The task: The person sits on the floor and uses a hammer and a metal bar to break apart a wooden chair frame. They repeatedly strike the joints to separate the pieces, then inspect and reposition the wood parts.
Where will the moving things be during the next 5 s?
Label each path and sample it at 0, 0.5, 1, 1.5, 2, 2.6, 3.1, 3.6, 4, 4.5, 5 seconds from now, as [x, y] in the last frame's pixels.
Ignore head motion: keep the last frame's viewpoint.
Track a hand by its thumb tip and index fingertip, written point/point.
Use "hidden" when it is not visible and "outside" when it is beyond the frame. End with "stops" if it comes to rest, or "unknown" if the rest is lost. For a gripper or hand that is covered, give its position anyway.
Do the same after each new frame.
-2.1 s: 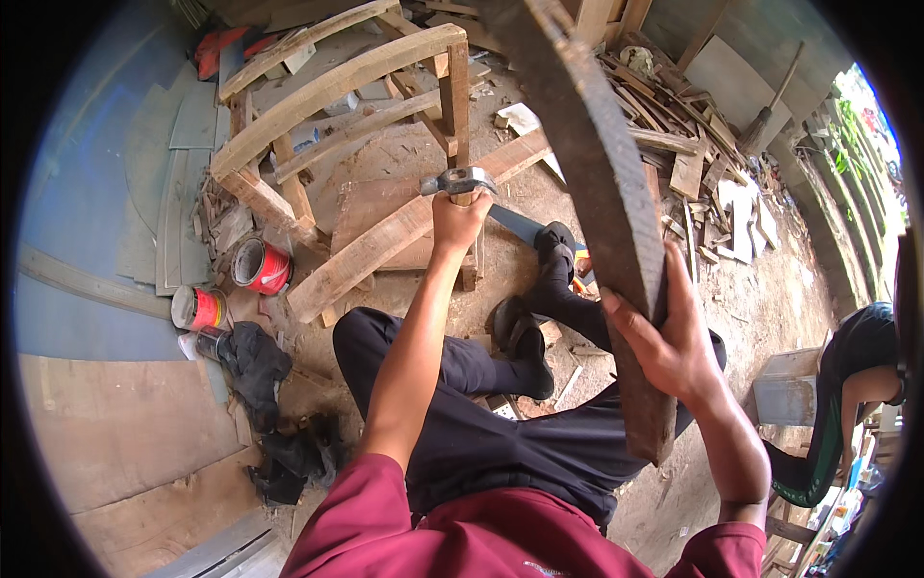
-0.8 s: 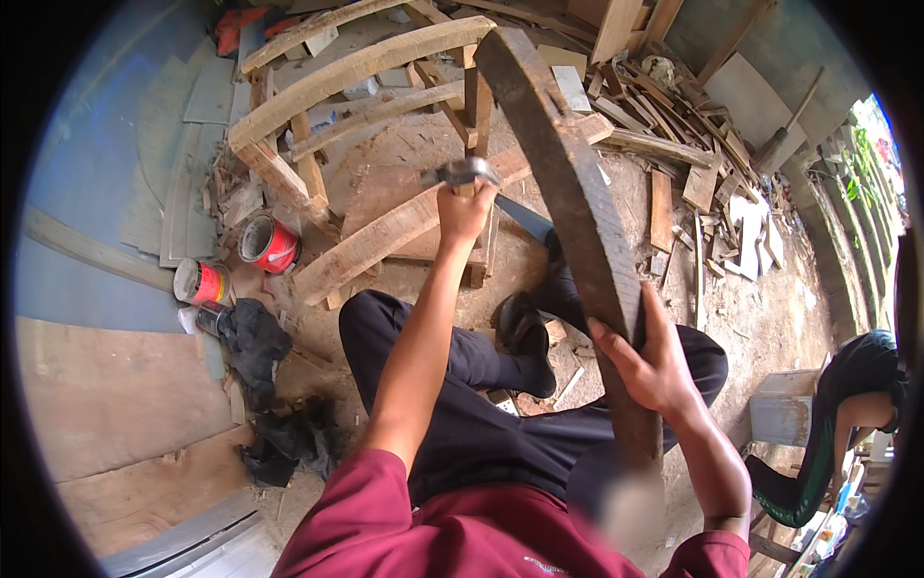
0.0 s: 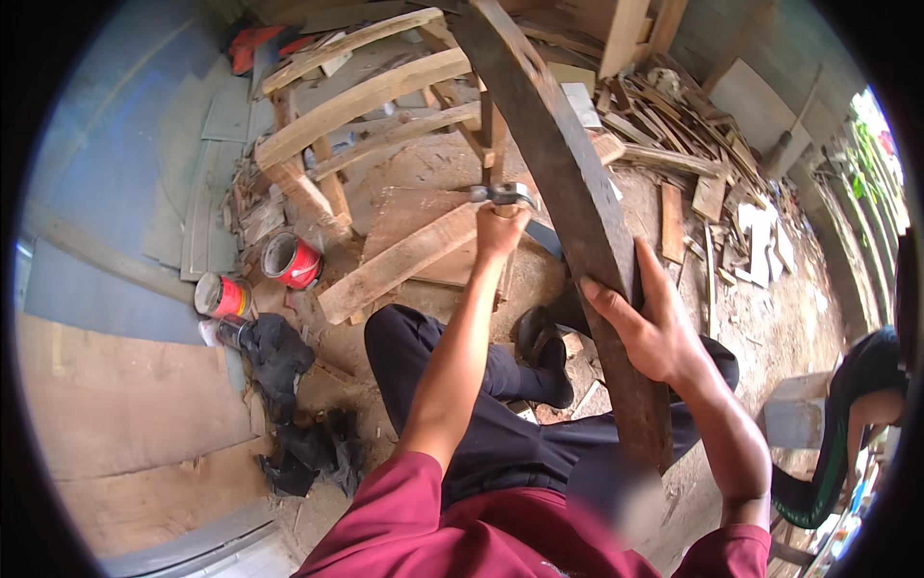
claw hammer with wooden handle: [504, 211] [489, 220] [495, 224] [559, 260] [538, 283] [543, 292] [542, 287] [537, 296] [542, 276] [516, 311] [517, 277]
dark curved wooden plank: [592, 224] [580, 272] [597, 256] [720, 211] [582, 279] [577, 290] [587, 273] [588, 284] [626, 278] [622, 317] [626, 318]
left hand: [525, 206]/[518, 220] [514, 199]/[501, 208] [524, 199]/[511, 213] [580, 257]/[577, 250] [556, 276]/[551, 277] [555, 284]/[552, 284] [559, 284]/[558, 287] [554, 290]/[549, 292] [563, 272]/[551, 279] [507, 273]/[525, 277] [489, 226]/[522, 230]
right hand: [594, 287]/[619, 252] [580, 302]/[609, 271] [607, 314]/[628, 279] [683, 311]/[708, 263] [591, 345]/[608, 320] [590, 347]/[603, 324] [590, 341]/[606, 323] [590, 344]/[606, 328] [607, 320]/[623, 317] [603, 346]/[626, 349] [549, 268]/[545, 276]

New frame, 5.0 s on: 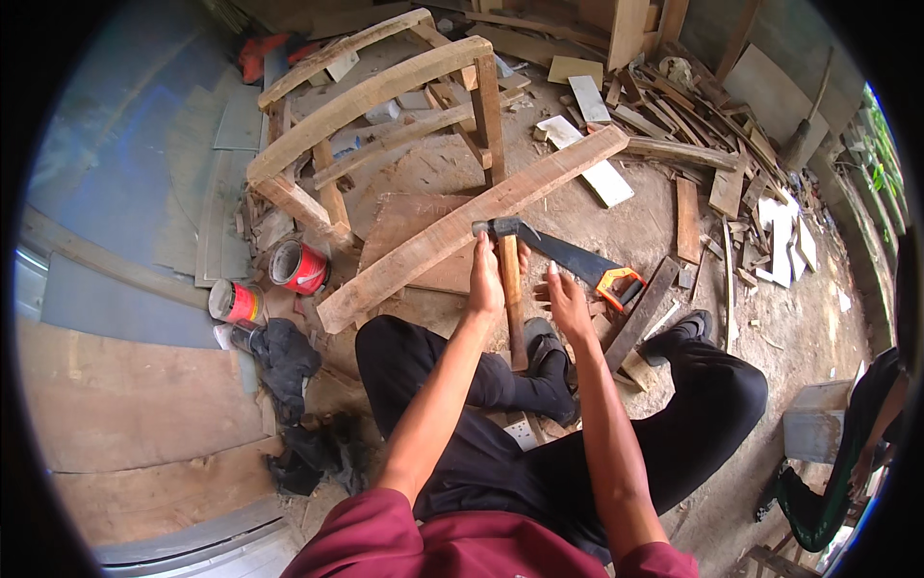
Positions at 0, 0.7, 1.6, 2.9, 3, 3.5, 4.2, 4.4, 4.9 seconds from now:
claw hammer with wooden handle: [511, 283] [577, 311] [556, 296] [616, 290] [593, 284] [553, 295] [555, 281] [545, 276] [557, 286]
long light-brown wooden plank: [465, 223] [477, 222] [469, 204] [483, 234] [485, 237] [486, 232] [481, 230] stops
left hand: [479, 231]/[517, 233] [473, 244]/[452, 210] [457, 217]/[439, 195] [463, 252]/[436, 239] stops
right hand: [551, 272]/[549, 280] [560, 313]/[565, 329] [544, 304]/[546, 317] [594, 288]/[588, 299] [575, 296]/[572, 305] [547, 300]/[542, 312] [544, 293]/[540, 303] [538, 293]/[535, 303] [551, 293]/[550, 301]

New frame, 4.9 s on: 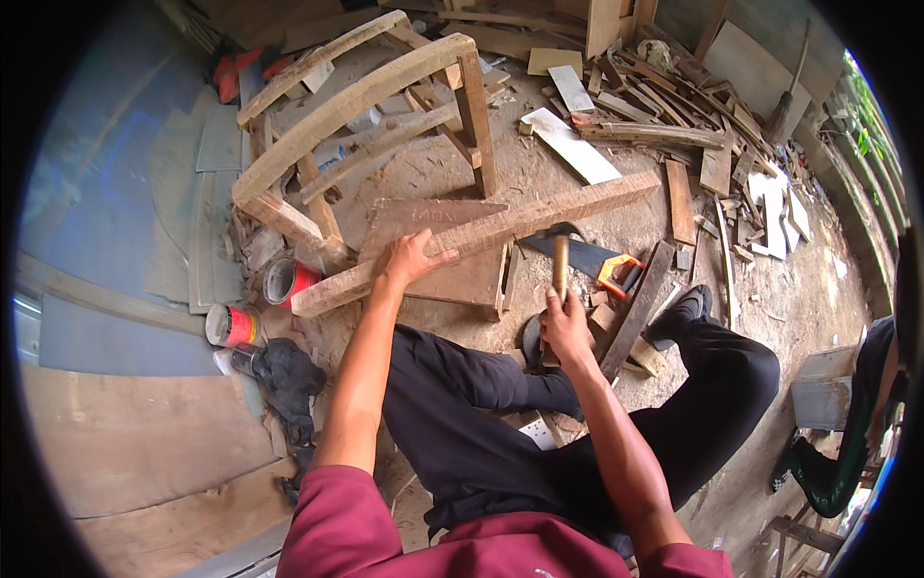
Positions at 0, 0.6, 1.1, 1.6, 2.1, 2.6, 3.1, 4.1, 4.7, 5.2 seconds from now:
claw hammer with wooden handle: [559, 280] [530, 282] [528, 278] [533, 275] [526, 289] [535, 283] [529, 269] [527, 290] [584, 289] [608, 291]
long light-brown wooden plank: [474, 237] [470, 232] [470, 232] [472, 234] [477, 242] [475, 247] [463, 246] [487, 231] [487, 218] [502, 237]
left hand: [457, 253]/[431, 238] [456, 245]/[430, 232] [455, 241]/[431, 230] [456, 249]/[430, 236] [458, 256]/[432, 240] [403, 286]/[372, 272] [411, 295]/[377, 286] [399, 282]/[374, 268] [470, 248]/[448, 211] [476, 252]/[458, 237]
right hand: [554, 288]/[553, 297] [537, 294]/[531, 307] [543, 287]/[549, 306] [551, 287]/[556, 299] [536, 296]/[545, 319] [538, 297]/[541, 305] [529, 281]/[531, 291] [519, 297]/[526, 308] [560, 297]/[565, 314] [587, 314]/[585, 331]

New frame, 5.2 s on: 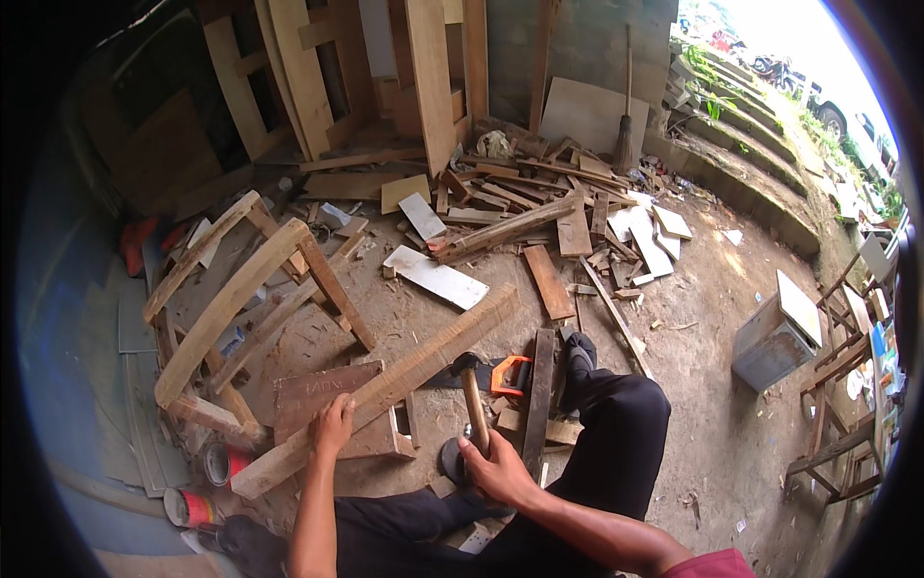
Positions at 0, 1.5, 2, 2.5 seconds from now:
claw hammer with wooden handle: [476, 412] [518, 383] [532, 426] [592, 388]
left hand: [365, 410]/[348, 400] [401, 422]/[370, 392] [386, 420]/[352, 387] [452, 437]/[444, 414]
right hand: [462, 439]/[472, 451] [525, 392]/[508, 407] [537, 413]/[527, 432] [589, 391]/[584, 401]

